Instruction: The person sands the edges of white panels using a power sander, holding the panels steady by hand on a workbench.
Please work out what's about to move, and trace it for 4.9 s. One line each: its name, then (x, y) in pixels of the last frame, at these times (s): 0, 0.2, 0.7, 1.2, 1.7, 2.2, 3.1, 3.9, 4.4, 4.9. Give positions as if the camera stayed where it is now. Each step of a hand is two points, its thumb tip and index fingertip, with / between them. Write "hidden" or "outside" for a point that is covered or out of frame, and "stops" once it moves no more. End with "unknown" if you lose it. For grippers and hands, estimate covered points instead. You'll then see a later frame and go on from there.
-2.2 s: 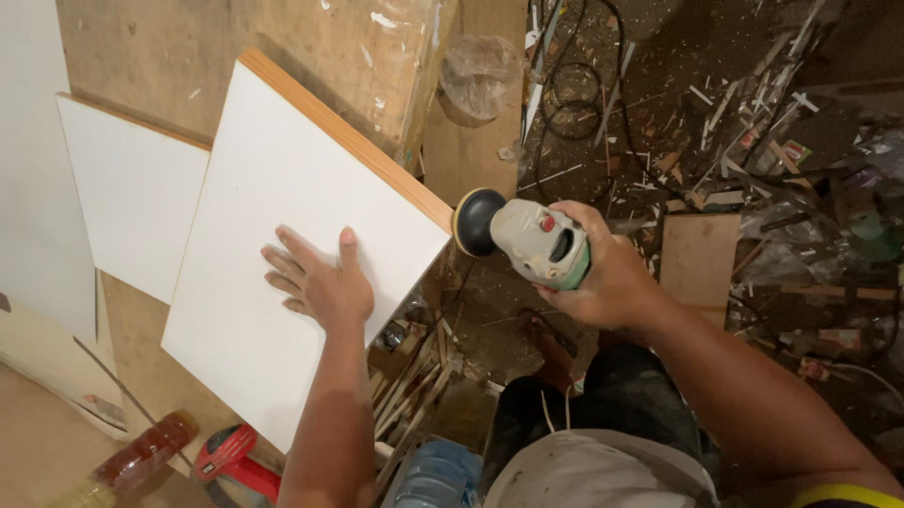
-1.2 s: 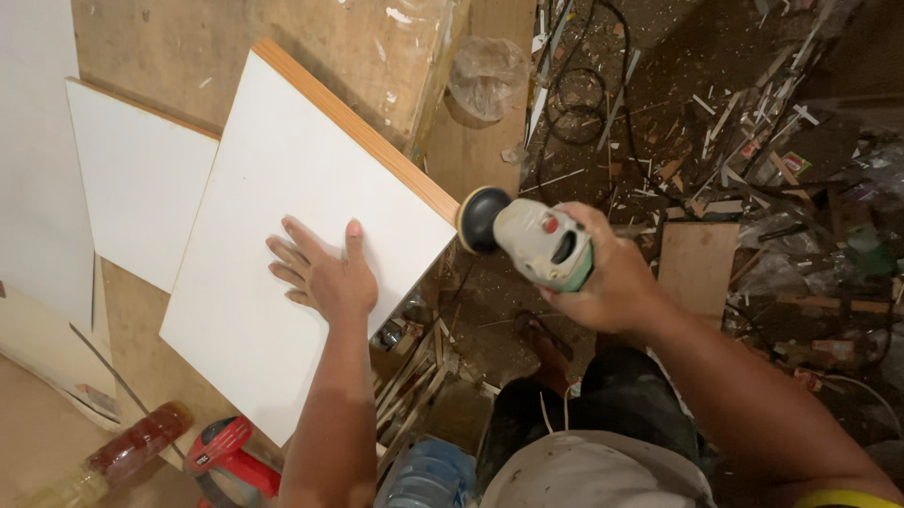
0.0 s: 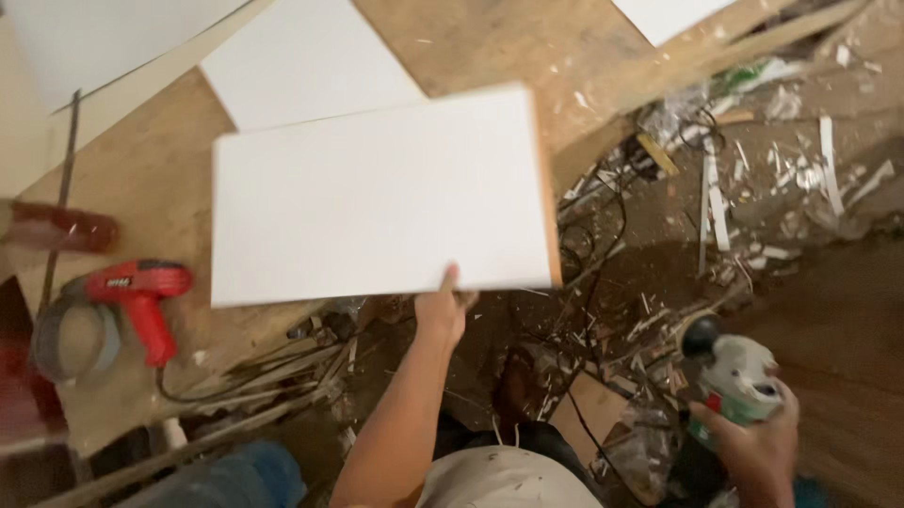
green and grey power sander: (736, 381) (752, 382) (656, 375) (446, 403) (425, 402) (520, 331) (550, 323) (367, 435) (407, 416) (405, 415)
white panel with wood-coloured edges: (384, 202) (400, 216) (374, 206) (450, 254) (449, 250) (404, 226) (434, 261) hidden hidden (445, 261)
left hand: (457, 267)/(459, 267) (426, 302)/(420, 306) (329, 277)/(306, 267) (347, 239)/(350, 235) (350, 218)/(336, 231) (337, 219)/(284, 223) (335, 226)/(325, 240) unknown
right hand: (695, 405)/(770, 383) (706, 402)/(780, 382) (623, 405)/(682, 359) (447, 445)/(463, 378) (435, 447)/(447, 377) (518, 383)/(551, 312) (531, 358)/(567, 307) (383, 479)/(384, 410) (415, 464)/(434, 393) (410, 464)/(431, 391)

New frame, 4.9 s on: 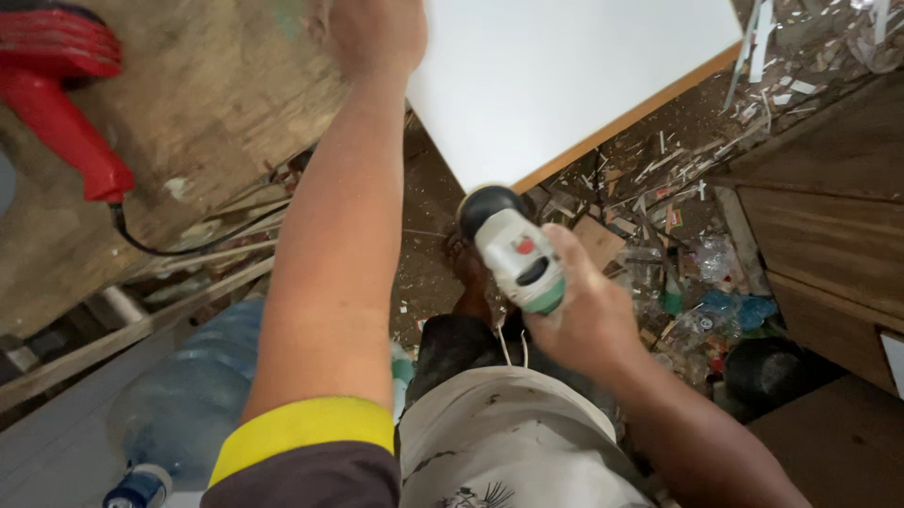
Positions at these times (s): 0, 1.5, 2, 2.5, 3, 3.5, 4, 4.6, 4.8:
green and grey power sander: (517, 258) (599, 202) (771, 105) (660, 169) (813, 93) (737, 129) (793, 120) (743, 128) (741, 135)
white panel with wood-coloured edges: (544, 49) outside outside outside outside outside outside outside outside
right hand: (533, 314)/(551, 228) (607, 269)/(648, 175) (730, 167)/(814, 79) (671, 228)/(703, 138) (779, 158)/(844, 79) (740, 199)/(774, 106) (760, 172)/(814, 95) (725, 166)/(766, 96) (722, 175)/(763, 106)

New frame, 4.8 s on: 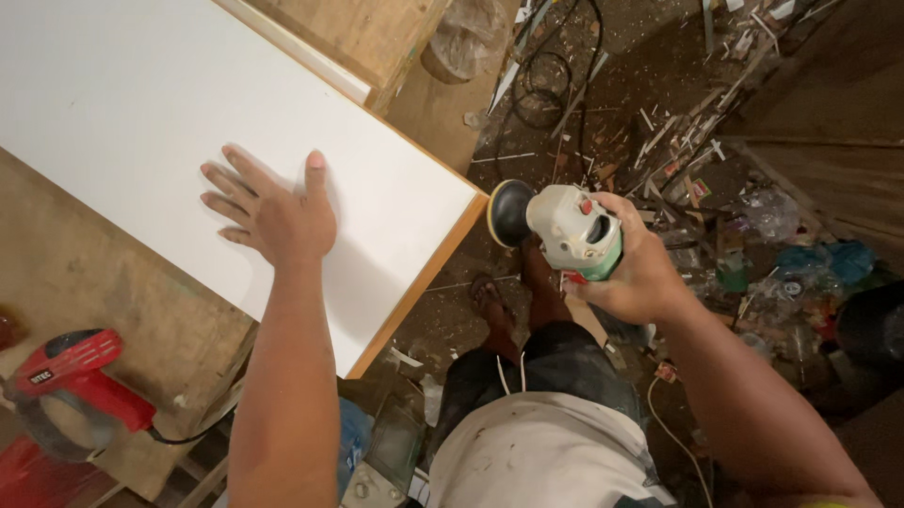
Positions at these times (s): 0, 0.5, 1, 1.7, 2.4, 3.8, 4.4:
green and grey power sander: (572, 230) (563, 231) (575, 234) (569, 230) (568, 220) (735, 249) (679, 282)
white panel with wood-coloured edges: (229, 158) (227, 159) (229, 159) (224, 159) (229, 149) (201, 217) (230, 290)
left hand: (317, 160)/(229, 154) (317, 161)/(230, 156) (317, 164)/(229, 158) (314, 165)/(230, 159) (313, 163)/(228, 157) (393, 362)/(363, 340) (257, 429)/(245, 406)
right hand: (562, 279)/(590, 189) (557, 277)/(581, 187) (562, 281)/(592, 193) (559, 275)/(586, 186) (561, 269)/(582, 178) (695, 294)/(771, 212) (647, 337)/(710, 249)

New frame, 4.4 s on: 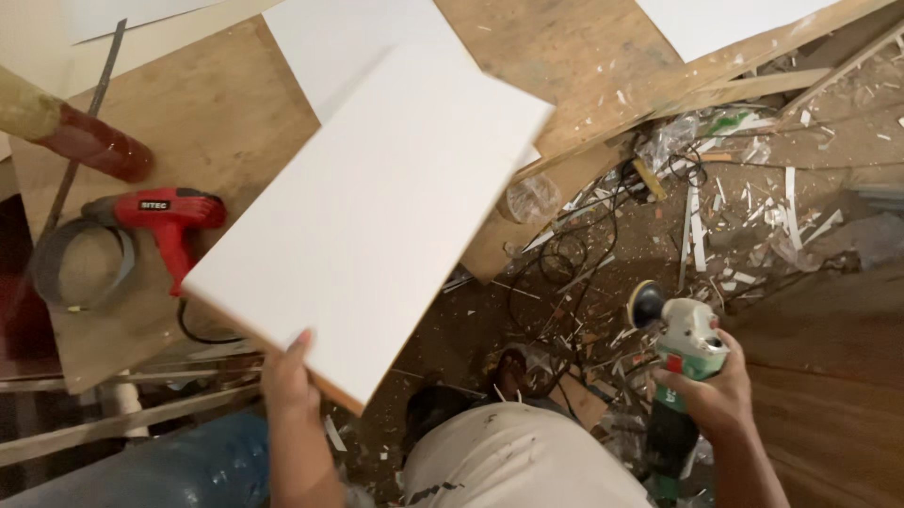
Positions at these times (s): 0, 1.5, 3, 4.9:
green and grey power sander: (688, 343) (368, 355) (679, 183) (393, 345)
white panel with wood-coloured edges: (370, 219) (428, 207) (446, 169) (438, 216)
left hand: (311, 331)/(298, 316) (370, 176)/(345, 160) (379, 197)/(347, 156) (406, 203)/(380, 191)
right hand: (659, 375)/(709, 331) (366, 390)/(388, 334) (646, 208)/(701, 177) (393, 380)/(413, 326)

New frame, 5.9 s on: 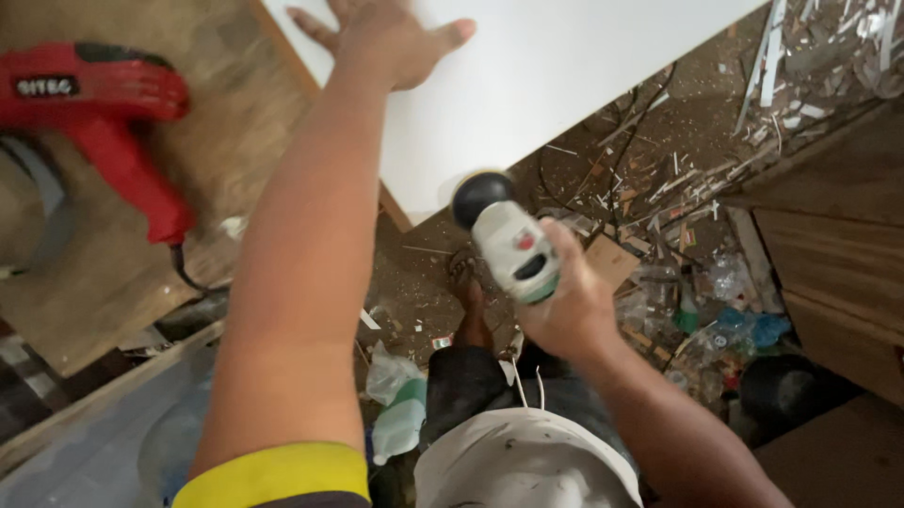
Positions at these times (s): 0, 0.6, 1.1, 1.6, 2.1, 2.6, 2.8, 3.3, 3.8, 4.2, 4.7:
green and grey power sander: (513, 250) (674, 160) (431, 302) (454, 280) (651, 158) (725, 116) (580, 192) (598, 183) (887, 20) (745, 95) (883, 20)
white panel with wood-coloured edges: (501, 56) (495, 66) (506, 57) (517, 47) outside (520, 6) (529, 5) outside outside outside outside
right hand: (521, 296)/(548, 223) (631, 203)/(704, 146) (444, 336)/(445, 271) (476, 329)/(481, 250) (639, 216)/(682, 135) (687, 169)/(764, 87) (621, 173)/(612, 173) (615, 231)/(631, 148) (820, 82)/outside (737, 144)/(776, 65) (846, 84)/outside

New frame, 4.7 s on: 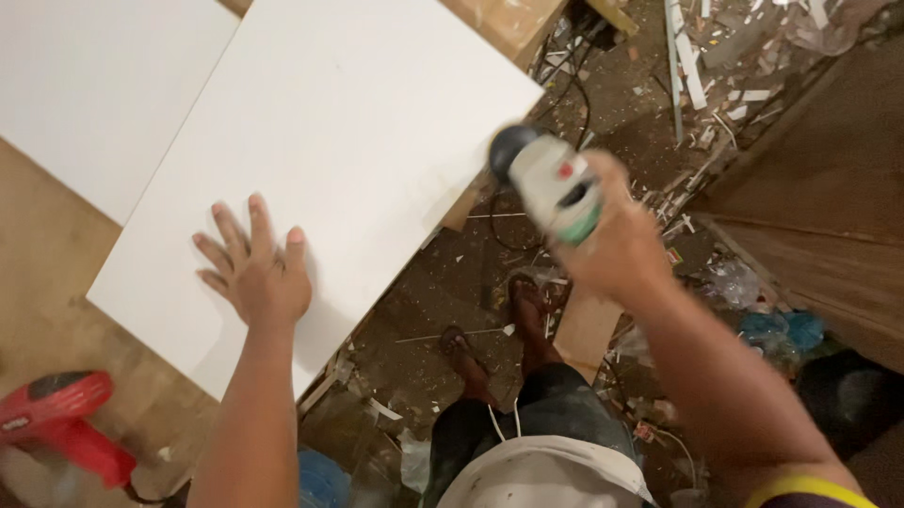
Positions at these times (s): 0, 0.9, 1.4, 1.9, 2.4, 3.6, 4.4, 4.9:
green and grey power sander: (555, 188) (626, 128) (557, 183) (536, 203) (641, 201) (583, 161) (576, 160) (572, 160)
white panel with wood-coloured edges: (325, 176) (321, 164) (325, 167) (323, 166) (316, 171) (347, 141) (345, 137) (352, 132)
left hand: (295, 233)/(254, 202) (295, 236)/(252, 207) (294, 233)/(252, 206) (292, 232)/(251, 204) (296, 233)/(246, 205) (413, 124)/(327, 87) (404, 132)/(324, 87) (406, 131)/(325, 88)
right hand: (553, 242)/(579, 164) (606, 183)/(662, 98) (560, 231)/(587, 155) (557, 247)/(558, 178) (613, 253)/(662, 188) (569, 214)/(589, 141) (567, 210)/(583, 139) (566, 210)/(580, 143)

